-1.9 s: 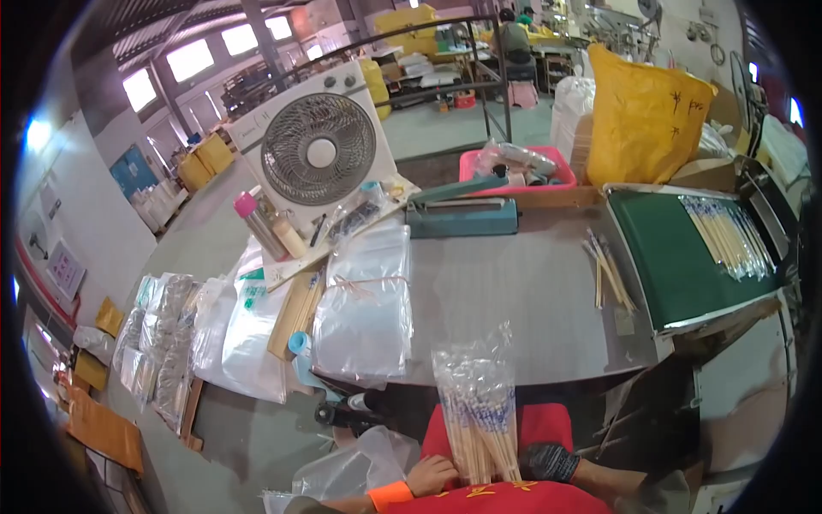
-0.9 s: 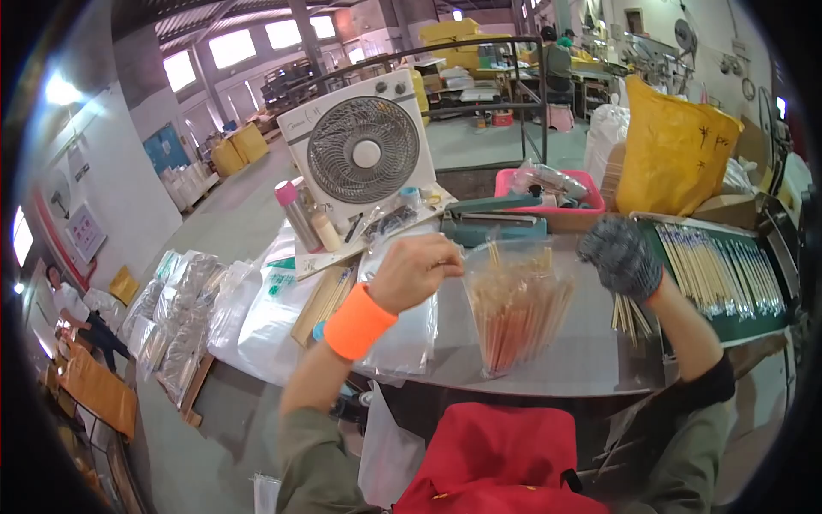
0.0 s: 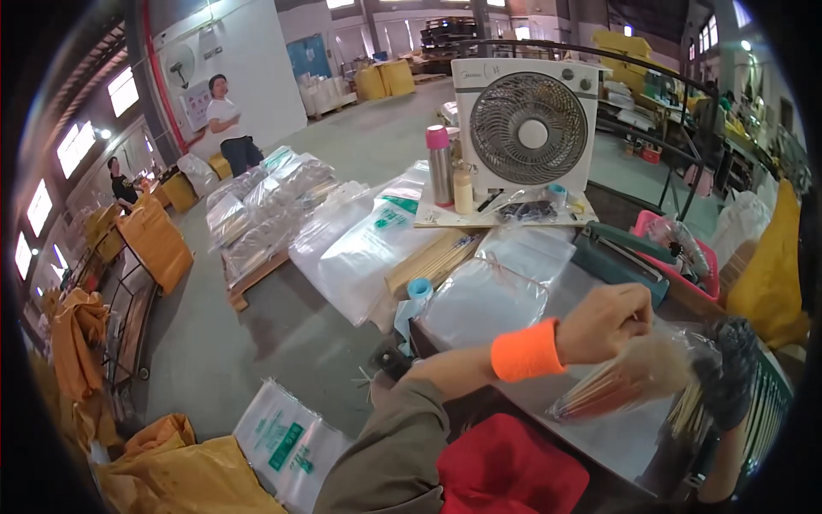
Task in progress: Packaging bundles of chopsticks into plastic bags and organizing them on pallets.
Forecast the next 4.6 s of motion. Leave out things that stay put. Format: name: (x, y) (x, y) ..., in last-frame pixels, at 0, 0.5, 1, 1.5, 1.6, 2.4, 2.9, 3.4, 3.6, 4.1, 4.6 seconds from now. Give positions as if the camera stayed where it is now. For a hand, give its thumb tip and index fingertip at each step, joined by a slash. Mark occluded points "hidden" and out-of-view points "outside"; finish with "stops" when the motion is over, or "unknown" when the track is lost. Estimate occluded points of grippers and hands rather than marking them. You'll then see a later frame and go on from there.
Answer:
clear bag of chopsticks: (625, 378) (623, 347) (617, 323) (598, 309) (619, 306) (574, 356) (607, 334) (609, 333) (607, 332) (606, 348) (593, 343)
large translucent plastic bag: hidden hidden hidden hidden hidden (403, 432) (403, 456) (412, 434) (409, 433) (423, 448) (400, 453)
teal heat sealer: (622, 263) (622, 263) (637, 252) (611, 245) (623, 258) (615, 262) stops
left hand: (639, 329)/(640, 323) (613, 320)/(617, 309) (616, 294)/(616, 297) (617, 272)/(608, 272) (614, 289)/(601, 267) (392, 420)/(390, 385) (404, 429)/(402, 427) (375, 439)/(388, 447) (385, 431)/(389, 435) (388, 468)/(389, 462) (401, 490)/(398, 489)
right hand: (690, 369)/(706, 340) (644, 261)/(646, 248) (658, 247)/(664, 237) (661, 265)/(659, 257) (668, 266)/(667, 259) (593, 345)/(599, 339) (635, 363)/(649, 336) (615, 349)/(636, 332) (615, 346)/(636, 330) (616, 361)/(637, 343) (618, 365)/(633, 340)

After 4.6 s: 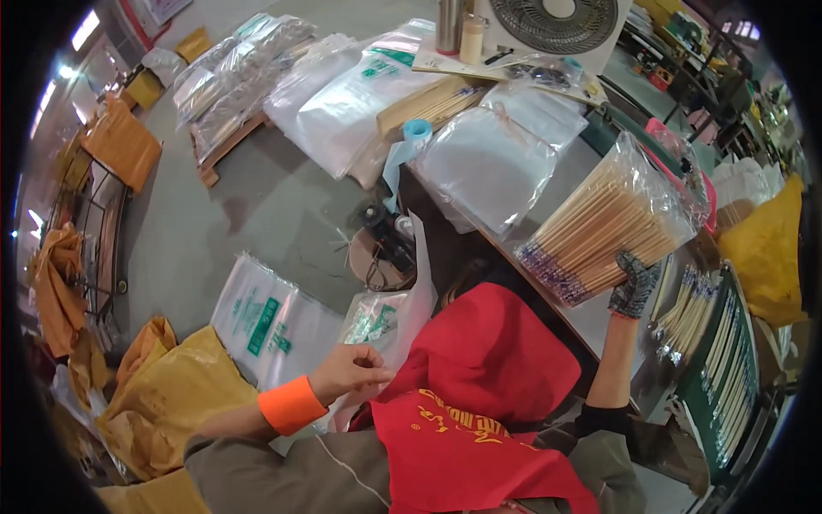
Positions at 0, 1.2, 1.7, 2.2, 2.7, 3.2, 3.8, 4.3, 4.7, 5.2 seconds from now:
clear bag of chopsticks: (609, 225) (582, 198) (433, 262) (350, 352) (406, 338) hidden hidden hidden hidden hidden
large translucent plastic bag: (392, 328) (384, 338) (377, 344) (292, 304) (681, 310) stops
bunch of wrapped chopsticks: (687, 315) (687, 315) (687, 315) (687, 315) (687, 315) (684, 312) (651, 277) (625, 263) (615, 260) (624, 266)
left hand: (391, 375)/(387, 373) (425, 334)/(420, 339) (363, 317)/(377, 314) (313, 321)/(313, 321) (382, 315)/(385, 302) (669, 300)/(669, 266) (607, 256)/(599, 222) (584, 247)/(577, 208) (578, 222)/(568, 190) (595, 228)/(583, 193)
right hand: (627, 258)/(643, 237) (618, 253)/(621, 247) (457, 280)/(462, 252) (373, 331)/(364, 312) (515, 355)/(514, 341) (644, 341)/(656, 337) (671, 319)/(678, 319) (645, 287)/(664, 275) (731, 411)/(730, 418) (686, 294)/(691, 298)

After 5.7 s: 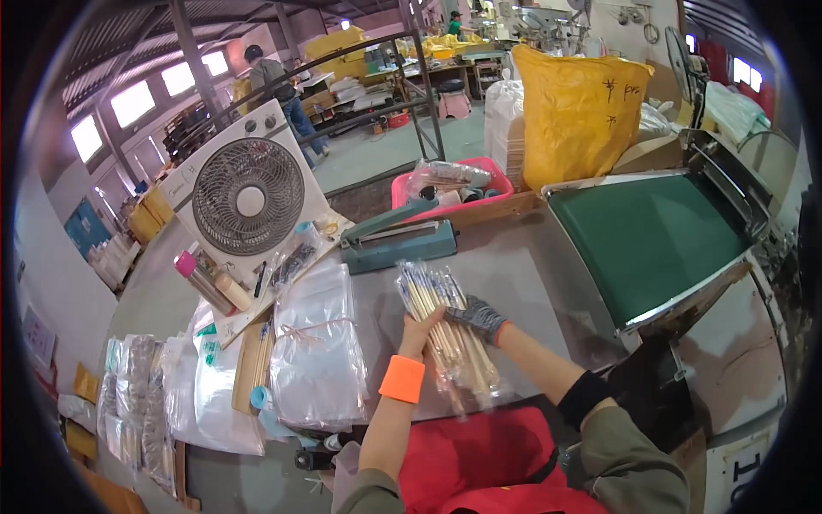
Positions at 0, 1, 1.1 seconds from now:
bunch of wrapped chopsticks: (447, 337) (461, 459) (455, 464)
left hand: (440, 311)/(429, 304) (484, 420)/(458, 403) (467, 421)/(450, 407)
right hand: (452, 311)/(461, 299) (467, 405)/(453, 389) (469, 405)/(455, 390)

